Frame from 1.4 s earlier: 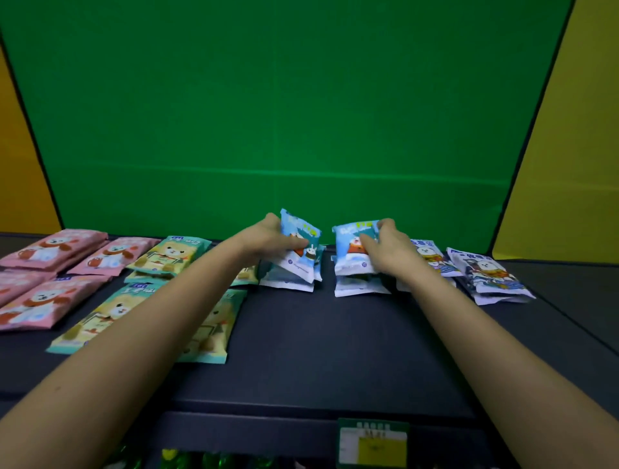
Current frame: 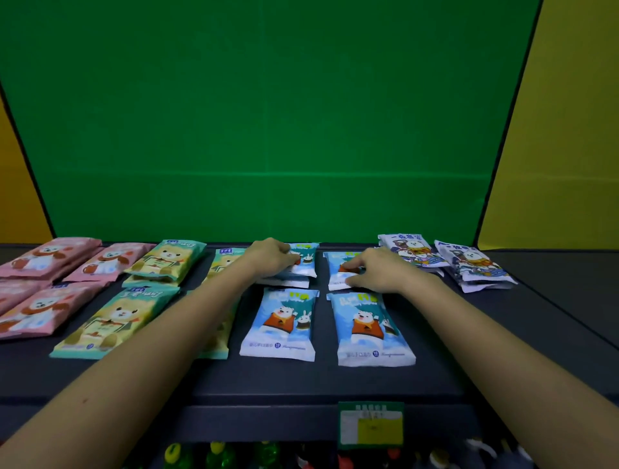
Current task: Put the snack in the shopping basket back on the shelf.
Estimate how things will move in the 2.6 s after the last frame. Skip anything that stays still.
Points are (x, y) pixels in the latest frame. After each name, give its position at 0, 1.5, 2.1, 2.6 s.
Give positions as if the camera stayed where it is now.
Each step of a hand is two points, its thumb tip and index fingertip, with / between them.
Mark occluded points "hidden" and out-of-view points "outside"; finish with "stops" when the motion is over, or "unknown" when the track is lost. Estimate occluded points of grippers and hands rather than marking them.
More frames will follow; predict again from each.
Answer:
white cartoon bear snack packet: (411, 250) (416, 245) (436, 318) (425, 319)
white cartoon bear snack packet: (472, 262) (465, 252) (510, 321) (501, 319)
left hand: (301, 255)/(289, 250) (416, 236)/(399, 242) (451, 302)/(422, 309) (415, 255)/(398, 254)
right hand: (345, 277)/(340, 263) (464, 239)/(495, 251) (523, 302)/(558, 324) (480, 276)/(463, 260)

